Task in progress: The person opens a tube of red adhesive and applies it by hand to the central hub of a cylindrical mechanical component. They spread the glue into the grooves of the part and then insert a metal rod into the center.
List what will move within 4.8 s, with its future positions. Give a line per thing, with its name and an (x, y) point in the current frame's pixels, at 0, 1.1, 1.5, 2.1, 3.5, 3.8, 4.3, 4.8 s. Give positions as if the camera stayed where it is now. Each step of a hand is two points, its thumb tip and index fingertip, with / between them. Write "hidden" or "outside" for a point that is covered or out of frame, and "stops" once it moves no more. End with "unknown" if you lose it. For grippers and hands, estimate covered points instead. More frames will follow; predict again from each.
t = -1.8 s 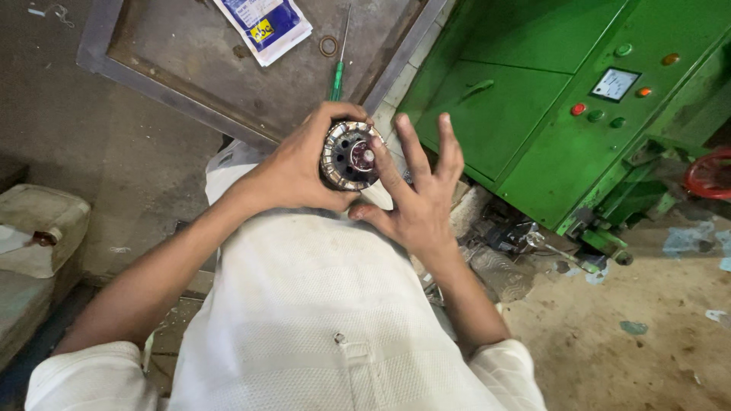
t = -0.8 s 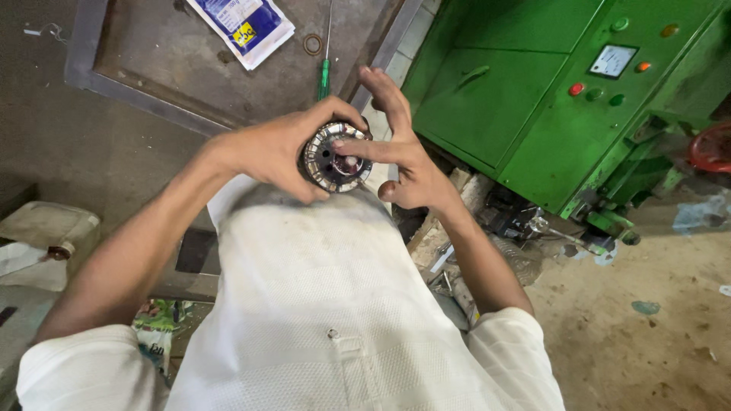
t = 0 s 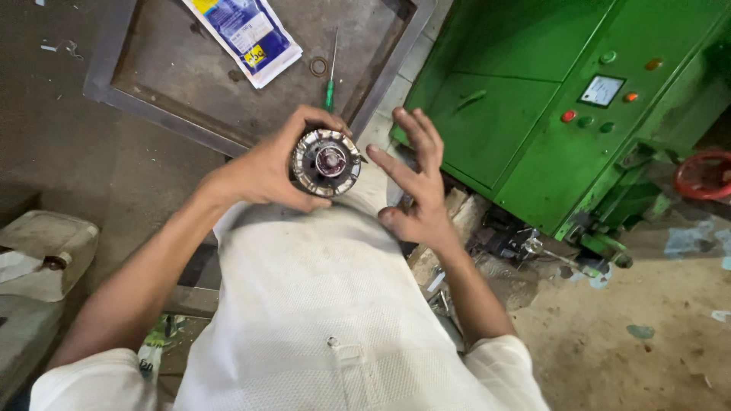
cylindrical metal motor rotor with shaft: (324, 163) (336, 167) (341, 172) (352, 178) (350, 177) (345, 179) (349, 177) (316, 135)
left hand: (326, 208)/(335, 125) (340, 208)/(333, 125) (336, 214)/(340, 128) (353, 219)/(356, 135) (344, 216)/(356, 138) (349, 218)/(356, 140) (359, 214)/(354, 138) (342, 169)/(319, 105)
right hand: (375, 213)/(368, 152) (331, 203)/(352, 155) (337, 207)/(357, 163) (353, 202)/(366, 173) (374, 218)/(372, 175) (362, 227)/(367, 174) (355, 256)/(361, 197) (437, 211)/(442, 149)

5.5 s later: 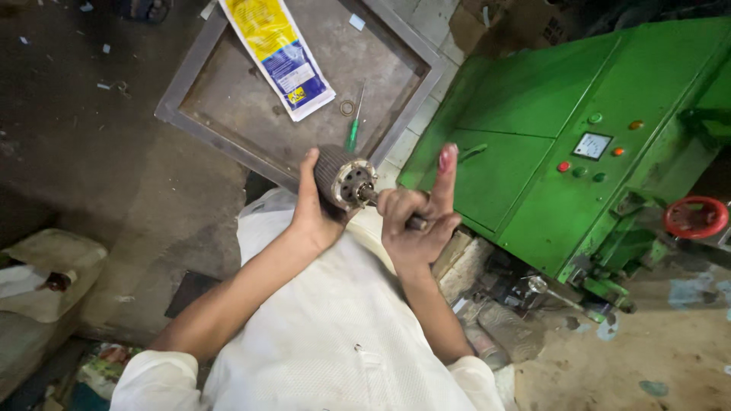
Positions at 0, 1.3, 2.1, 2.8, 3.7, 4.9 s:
cylindrical metal motor rotor with shaft: (344, 179) (355, 196) (358, 200) (346, 200) (329, 190) (296, 201)
left hand: (308, 148)/(354, 157) (375, 237)/(361, 157) (383, 242)/(367, 161) (371, 237)/(350, 161) (357, 231)/(341, 161) (322, 231)/(296, 167)
right hand: (462, 222)/(449, 143) (469, 255)/(397, 182) (423, 272)/(392, 198) (400, 265)/(387, 202) (461, 194)/(409, 167) (504, 47)/outside

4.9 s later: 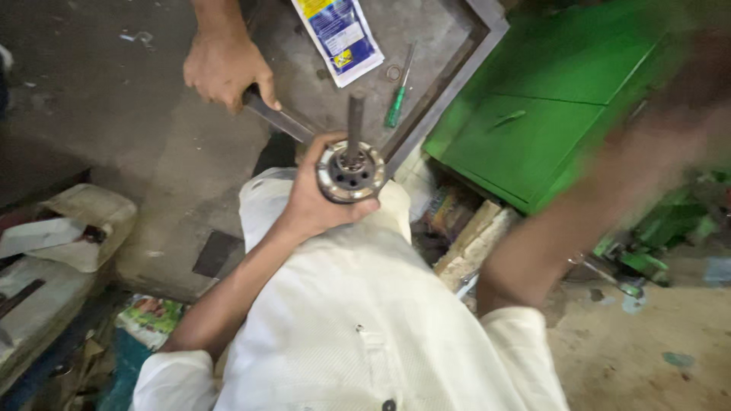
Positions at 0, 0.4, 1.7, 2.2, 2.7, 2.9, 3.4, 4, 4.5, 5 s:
cylindrical metal motor rotor with shaft: (349, 172) (313, 155) (344, 122) (330, 128) (324, 113) (322, 103) (320, 84) (332, 91) (320, 88) (301, 93)
yellow and blue spouted pouch of red paste: (333, 25) (333, 25) (333, 25) (333, 25) (322, 19) (343, 33) (353, 51) (365, 85) (369, 89) (354, 97)
left hand: (375, 204)/(351, 138) (344, 183)/(308, 120) (367, 158)/(341, 99) (361, 156)/(330, 97) (358, 135)/(317, 75) (357, 126)/(315, 64) (354, 109)/(315, 49) (359, 126)/(330, 44) (337, 130)/(332, 57) (318, 135)/(322, 66)
right hand: (621, 14)/outside (375, 122)/(371, 97) unknown

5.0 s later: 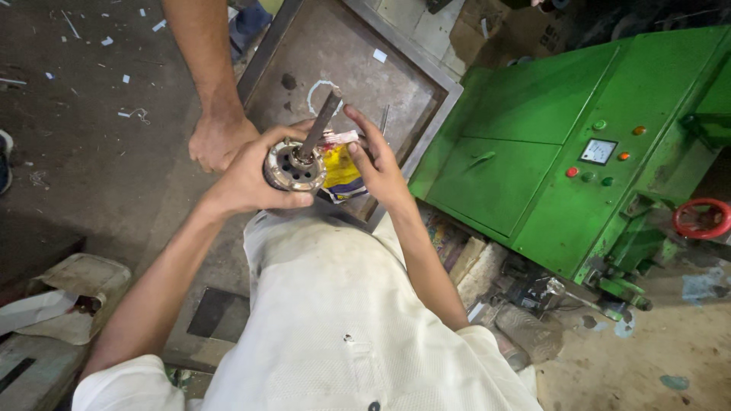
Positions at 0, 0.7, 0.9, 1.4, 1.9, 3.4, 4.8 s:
cylindrical metal motor rotor with shaft: (294, 167) (311, 182) (315, 186) (323, 201) (323, 203) (332, 131) (341, 133)
yellow and blue spouted pouch of red paste: (340, 168) (356, 172) (359, 176) (364, 190) (368, 199) (400, 177) (404, 181)
left hand: (310, 201)/(310, 142) (324, 216)/(328, 159) (327, 221)/(332, 164) (334, 239)/(338, 180) (334, 238)/(342, 181) (360, 146)/(325, 105) (388, 170)/(389, 164)
right hand: (350, 146)/(350, 111) (345, 186)/(357, 134) (348, 180)/(353, 144) (359, 190)/(356, 180) (370, 199)/(369, 182) (391, 171)/(399, 138) (425, 173)/(415, 160)

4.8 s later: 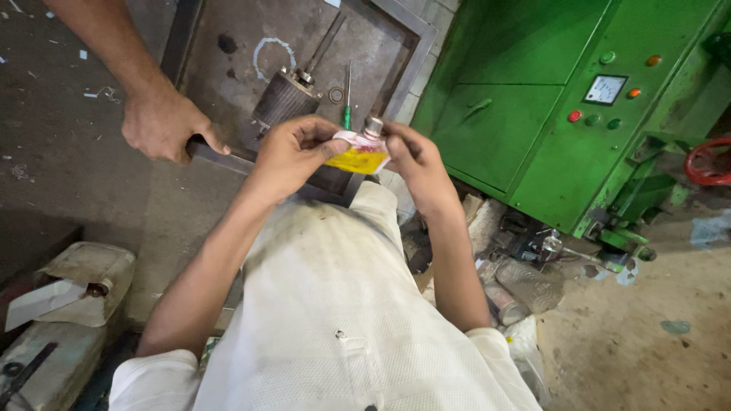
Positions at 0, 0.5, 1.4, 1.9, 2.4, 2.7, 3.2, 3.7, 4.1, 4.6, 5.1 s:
yellow and blue spouted pouch of red paste: (358, 158) (358, 163) (358, 156) (355, 163) (364, 166) (364, 166) (364, 173) (366, 172) (362, 176) (355, 156) (371, 150)
left hand: (344, 145)/(346, 137) (351, 149)/(353, 145) (346, 147)/(343, 136) (349, 157)/(348, 139) (352, 162)/(345, 147) (354, 162)/(346, 147) (350, 165)/(346, 157) (354, 159)/(348, 154) (355, 169)/(350, 156) (339, 150)/(337, 144) (370, 155)/(369, 143)
right hand: (388, 143)/(378, 128) (382, 153)/(372, 153) (372, 147)/(366, 139) (370, 145)/(365, 119) (369, 143)/(365, 128) (367, 139)/(363, 131) (368, 145)/(362, 140) (373, 144)/(367, 139) (368, 146)/(361, 142) (376, 168)/(384, 135) (377, 156)/(379, 129)

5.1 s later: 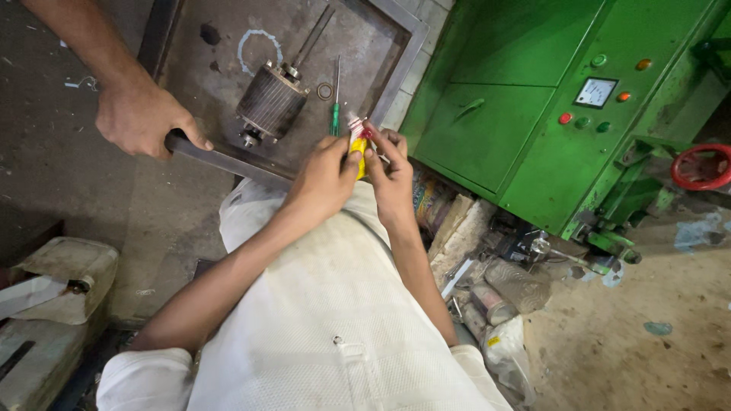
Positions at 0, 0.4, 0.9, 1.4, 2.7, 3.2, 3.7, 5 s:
cylindrical metal motor rotor with shaft: (272, 102) (272, 102) (272, 102) (272, 102) (271, 107) (291, 146) (292, 186) (289, 175)
yellow and blue spouted pouch of red paste: (359, 148) (375, 146) (370, 147) (343, 136) (324, 128) stops
left hand: (357, 153)/(357, 141) (376, 161)/(364, 122) (359, 150)/(357, 115) (338, 104)/(337, 79) (300, 126)/(266, 93) (316, 173)/(289, 116) (315, 236)/(299, 141) (317, 221)/(290, 134)
right hand: (365, 154)/(367, 126) (377, 157)/(379, 134) (408, 167)/(405, 151) (386, 129)/(382, 97) (388, 180)/(389, 146) (384, 176)/(380, 138) (380, 202)/(346, 168) (358, 223)/(312, 192)

